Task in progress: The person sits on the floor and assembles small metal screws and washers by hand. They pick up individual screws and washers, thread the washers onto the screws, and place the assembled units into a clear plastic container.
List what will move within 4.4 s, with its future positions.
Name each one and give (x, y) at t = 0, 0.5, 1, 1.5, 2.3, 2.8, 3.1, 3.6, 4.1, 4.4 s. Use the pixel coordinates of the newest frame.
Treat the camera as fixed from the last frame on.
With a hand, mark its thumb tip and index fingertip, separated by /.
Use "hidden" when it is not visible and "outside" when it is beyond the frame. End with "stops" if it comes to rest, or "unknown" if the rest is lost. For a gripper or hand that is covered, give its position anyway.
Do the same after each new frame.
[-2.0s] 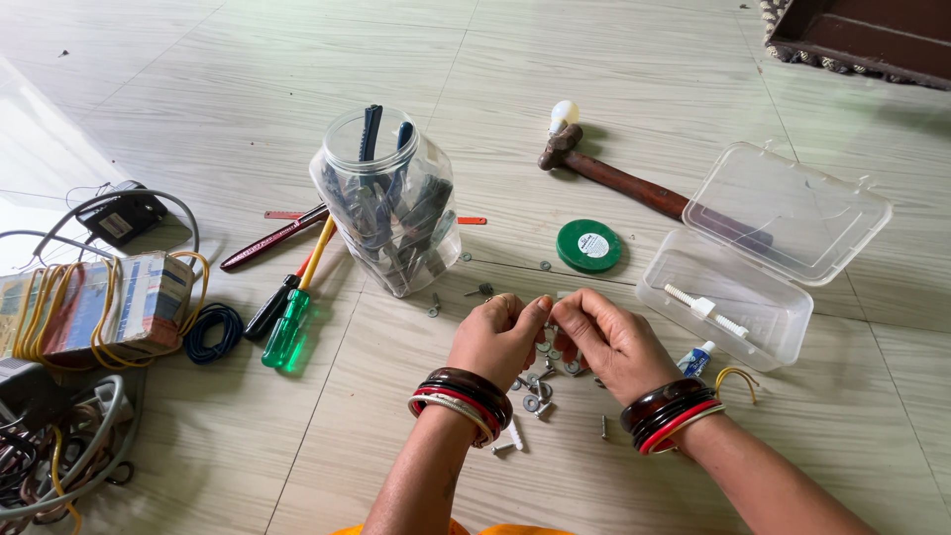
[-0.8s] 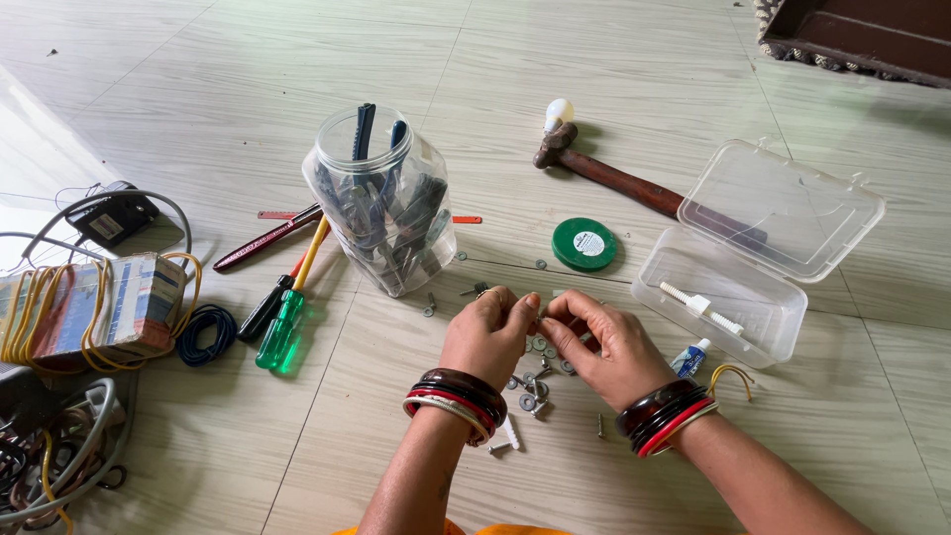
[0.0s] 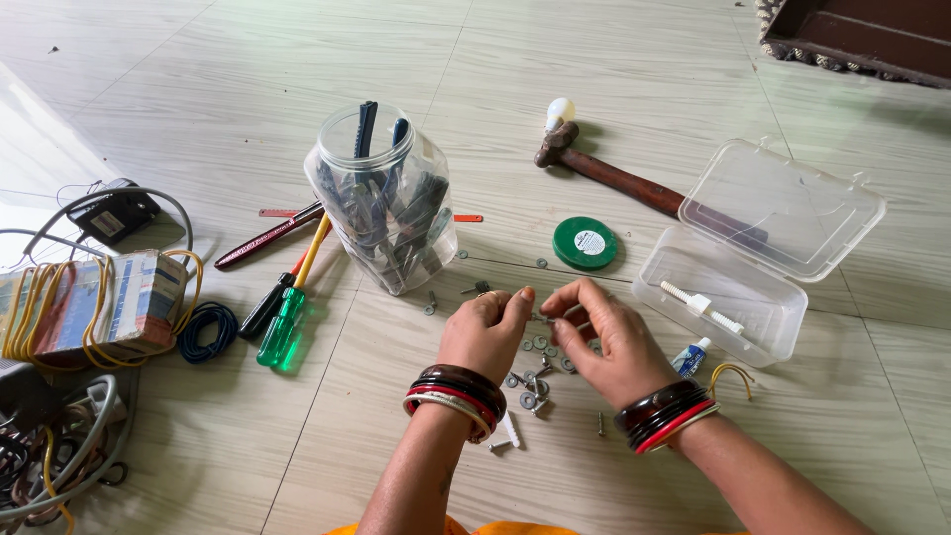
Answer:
left hand: (529, 289)/(521, 309) (528, 289)/(520, 309) (532, 288)/(523, 311) (531, 289)/(523, 305) (532, 291)/(523, 309) (531, 291)/(523, 315) (534, 295)/(524, 322) (532, 291)/(524, 309) (529, 290)/(523, 310) (532, 292)/(523, 333)
right hand: (552, 327)/(550, 314) (539, 331)/(544, 308) (543, 329)/(552, 325) (541, 322)/(548, 324) (544, 327)/(549, 314) (544, 328)/(550, 314) (546, 316)/(548, 329) (546, 312)/(548, 341) (542, 323)/(551, 322) (544, 323)/(555, 319)

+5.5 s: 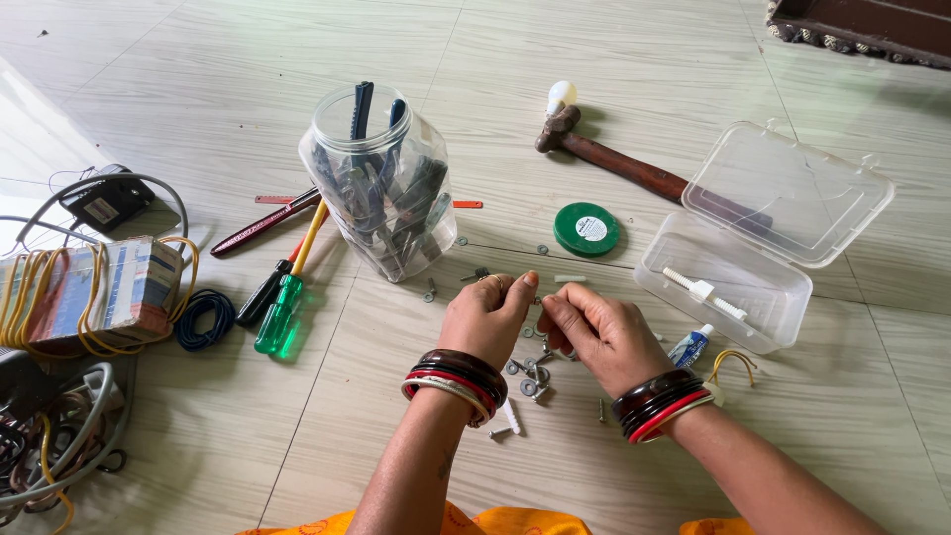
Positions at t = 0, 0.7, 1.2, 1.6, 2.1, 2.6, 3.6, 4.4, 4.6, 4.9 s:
left hand: (531, 275)/(525, 294) (526, 273)/(520, 295) (529, 275)/(522, 301) (531, 276)/(522, 303) (532, 274)/(524, 303) (527, 272)/(520, 309) (538, 278)/(534, 305) (533, 279)/(526, 317) (530, 279)/(515, 335) (538, 282)/(530, 302)
right hand: (548, 306)/(546, 327) (541, 316)/(547, 296) (542, 313)/(546, 301) (542, 314)/(548, 314) (546, 309)/(554, 319) (557, 300)/(548, 310) (548, 309)/(549, 318) (544, 312)/(550, 318) (541, 313)/(546, 321) (551, 305)/(553, 312)

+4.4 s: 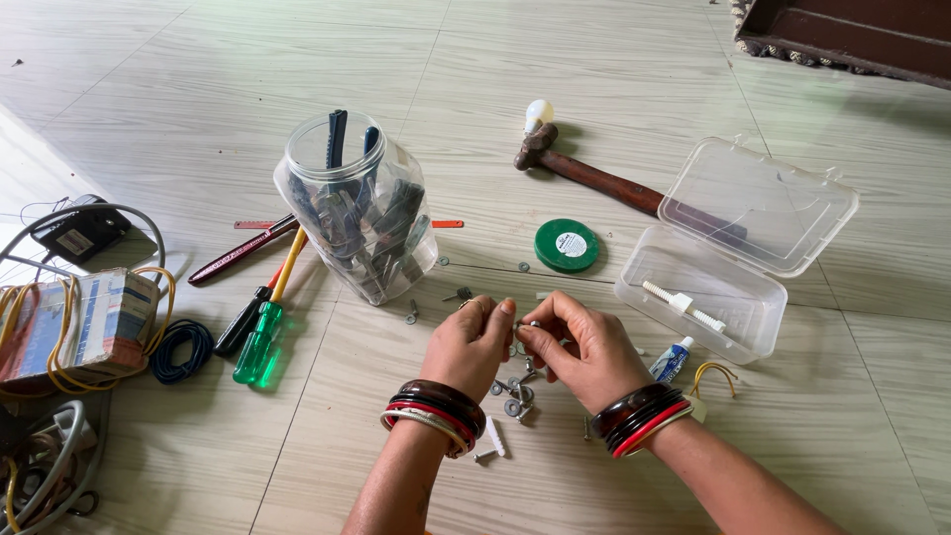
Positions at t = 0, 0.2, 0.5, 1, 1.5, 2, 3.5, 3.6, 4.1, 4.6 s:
left hand: (511, 298)/(506, 335) (509, 297)/(496, 354) (516, 301)/(509, 321) (511, 299)/(502, 337) (508, 295)/(498, 330) (518, 306)/(508, 335) (511, 310)/(502, 327) (510, 306)/(501, 331) (513, 304)/(511, 334) (510, 302)/(509, 337)

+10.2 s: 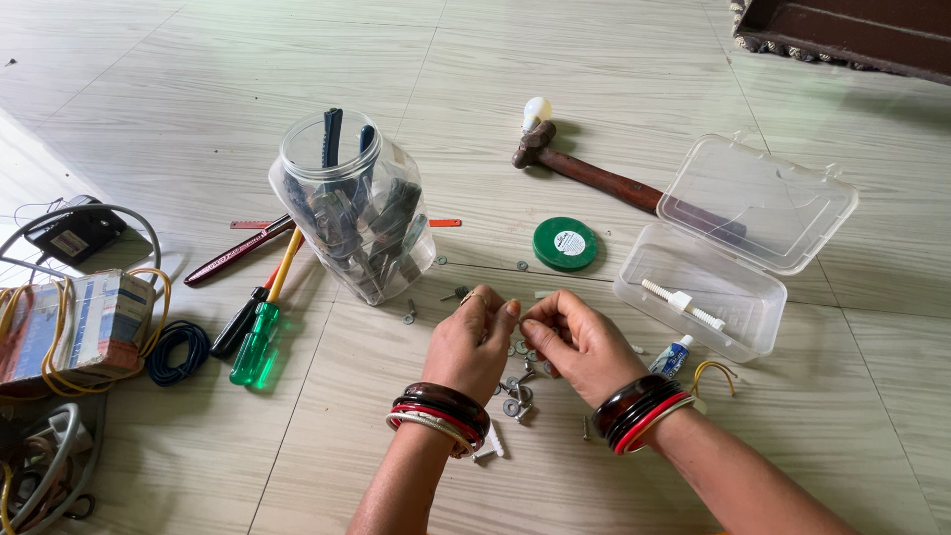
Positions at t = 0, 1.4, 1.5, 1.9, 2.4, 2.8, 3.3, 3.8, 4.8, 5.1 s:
left hand: (514, 304)/(502, 321) (508, 306)/(502, 336) (516, 317)/(508, 345) (515, 307)/(510, 336) (509, 303)/(501, 350) (506, 310)/(505, 344) (512, 309)/(506, 328) (523, 306)/(512, 326) (517, 300)/(502, 342) (511, 308)/(501, 321)
right hand: (527, 327)/(526, 331) (538, 320)/(531, 312) (536, 319)/(522, 323) (520, 330)/(517, 335) (523, 336)/(523, 333) (520, 336)/(522, 334) (524, 331)/(526, 336) (528, 325)/(528, 336) (530, 324)/(524, 329) (525, 327)/(524, 337)

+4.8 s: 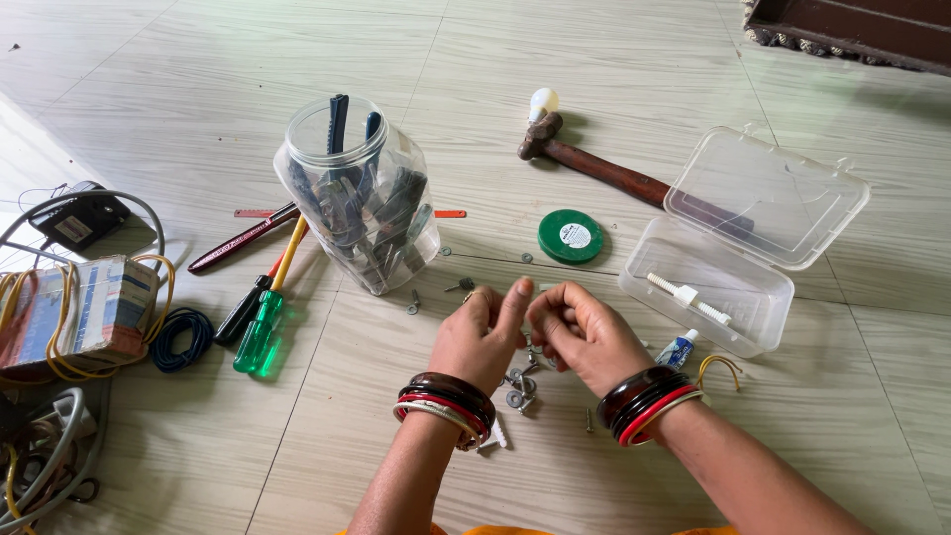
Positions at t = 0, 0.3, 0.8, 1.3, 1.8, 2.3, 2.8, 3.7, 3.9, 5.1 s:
left hand: (525, 290)/(508, 331) (518, 297)/(508, 311) (510, 288)/(509, 329) (515, 289)/(503, 320) (524, 290)/(513, 320) (525, 292)/(513, 314) (512, 284)/(496, 346) (527, 293)/(518, 314) (511, 284)/(502, 322) (503, 278)/(501, 321)

